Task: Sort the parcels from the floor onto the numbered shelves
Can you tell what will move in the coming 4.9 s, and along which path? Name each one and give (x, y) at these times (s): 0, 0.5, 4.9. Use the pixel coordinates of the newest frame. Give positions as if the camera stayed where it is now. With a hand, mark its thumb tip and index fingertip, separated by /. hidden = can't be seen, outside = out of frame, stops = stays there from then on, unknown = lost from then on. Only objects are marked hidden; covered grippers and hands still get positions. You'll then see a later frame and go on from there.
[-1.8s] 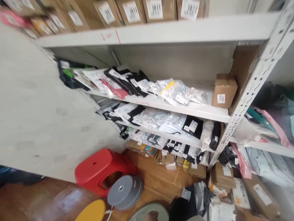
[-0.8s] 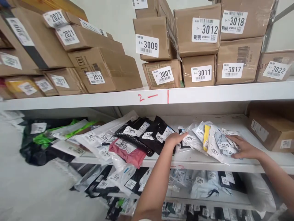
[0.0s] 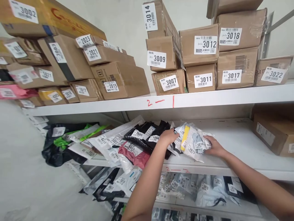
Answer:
bunch of pale blue and white mailer bags: (193, 187) (193, 187) (169, 190)
left hand: (178, 134)/(175, 131) (186, 154)/(185, 139) (164, 197)/(158, 202)
right hand: (204, 153)/(202, 137) (197, 161)/(201, 135) (178, 205)/(184, 186)

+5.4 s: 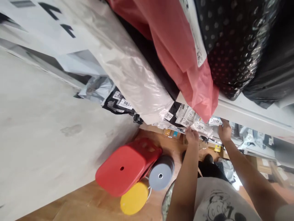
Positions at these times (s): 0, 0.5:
left hand: (188, 125)/(189, 126) (195, 123)/(187, 124)
right hand: (218, 125)/(216, 119) (211, 124)/(223, 118)

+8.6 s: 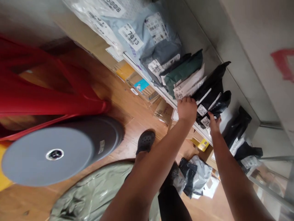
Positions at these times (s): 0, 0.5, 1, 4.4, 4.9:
black mailer bag 2019: hidden (224, 106) (221, 108) (212, 120) (212, 120)
long black mailer bag: (237, 128) (237, 128) (236, 130) (219, 118) (218, 133)
small black and white mailer bags: (248, 153) (248, 153) (248, 153) (227, 126) hidden
left hand: (193, 103)/(192, 103) (218, 126)/(219, 126) (216, 128)/(224, 124) (221, 128)/(224, 126) (183, 190)/(190, 183)

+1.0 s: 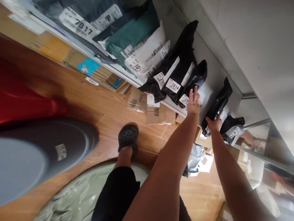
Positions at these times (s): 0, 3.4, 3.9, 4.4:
black mailer bag 2019: (195, 81) (183, 97) stops
long black mailer bag: (218, 106) (197, 96) (190, 113) (190, 113)
small black and white mailer bags: (232, 128) (207, 103) hidden hidden
left hand: (195, 106)/(203, 101) (200, 105)/(204, 103) (165, 174)/(173, 166) (144, 194)/(152, 182)
right hand: (206, 118)/(214, 113) (198, 108)/(207, 107) unknown

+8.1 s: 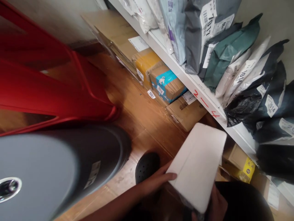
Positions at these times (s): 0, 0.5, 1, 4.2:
white foam box: (197, 166) (194, 151) (196, 154) (192, 115)
left hand: (176, 176)/(184, 164) (162, 144)/(172, 147) (177, 174)/(185, 158) (165, 113)/(177, 116)

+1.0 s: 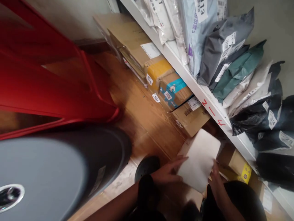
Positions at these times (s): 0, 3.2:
white foam box: (199, 160) (195, 121)
left hand: (184, 180)/(189, 164) (170, 118)/(180, 121)

